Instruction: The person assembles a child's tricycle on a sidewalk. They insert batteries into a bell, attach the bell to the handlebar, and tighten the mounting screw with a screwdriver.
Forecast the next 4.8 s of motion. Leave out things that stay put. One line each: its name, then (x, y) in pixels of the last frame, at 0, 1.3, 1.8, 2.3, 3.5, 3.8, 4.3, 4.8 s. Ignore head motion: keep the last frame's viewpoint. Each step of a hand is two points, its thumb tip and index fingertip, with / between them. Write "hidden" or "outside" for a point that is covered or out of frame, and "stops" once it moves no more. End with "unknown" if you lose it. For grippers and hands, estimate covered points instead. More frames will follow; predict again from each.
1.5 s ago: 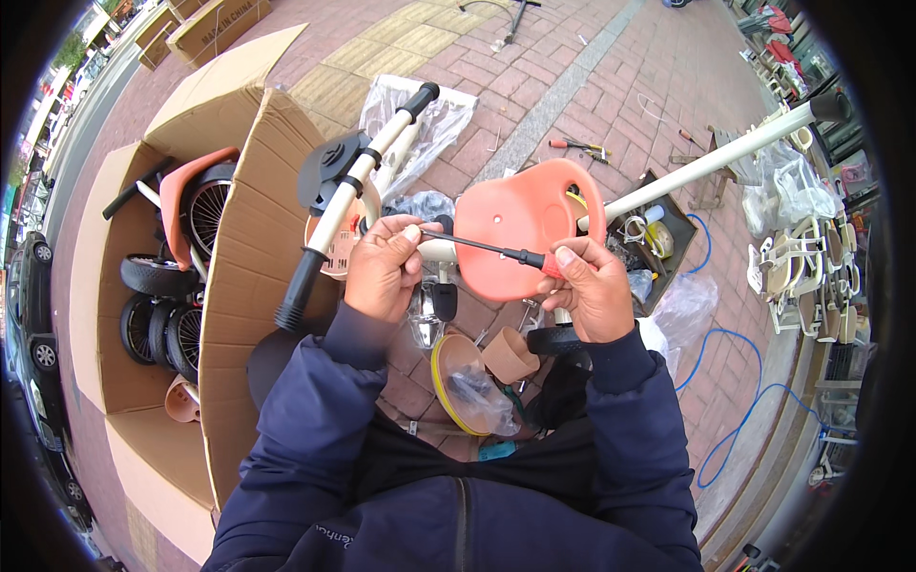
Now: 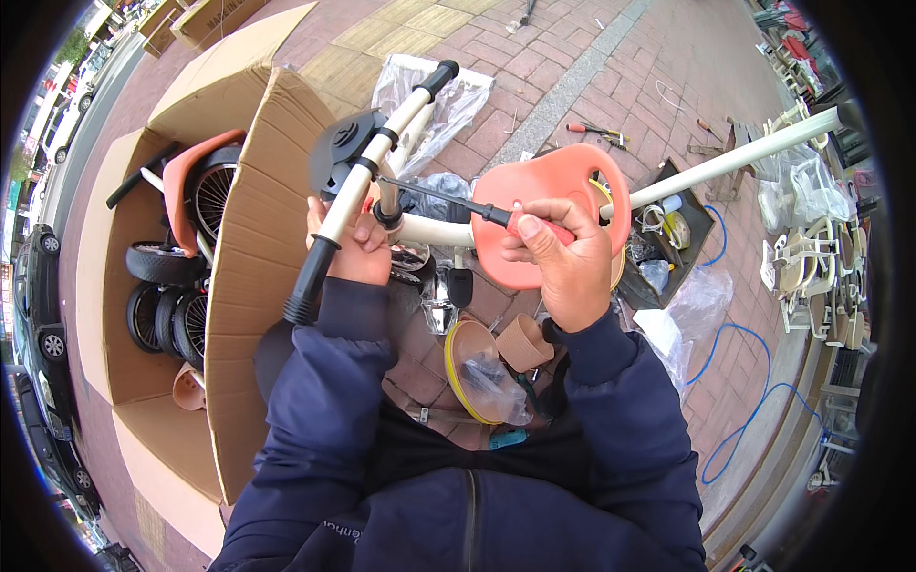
red-handled screwdriver: (494, 214) (496, 218) (506, 220) (501, 224) (486, 231) stops
white tricycle with pink seat and push handle: (472, 235) (463, 235) (451, 235) (452, 236) (467, 235) stops
left hand: (310, 194)/(337, 191) (331, 147)/(354, 151) (339, 148)/(360, 154) (342, 148)/(355, 142) (328, 154)/(341, 159) (328, 154)/(344, 155) stops
right hand: (523, 219)/(523, 213) (545, 205)/(529, 206) (550, 211)/(534, 214) (550, 213)/(528, 217) (525, 227)/(512, 227) (520, 229)/(512, 229) (518, 231)/(506, 241) (532, 223)/(512, 234)

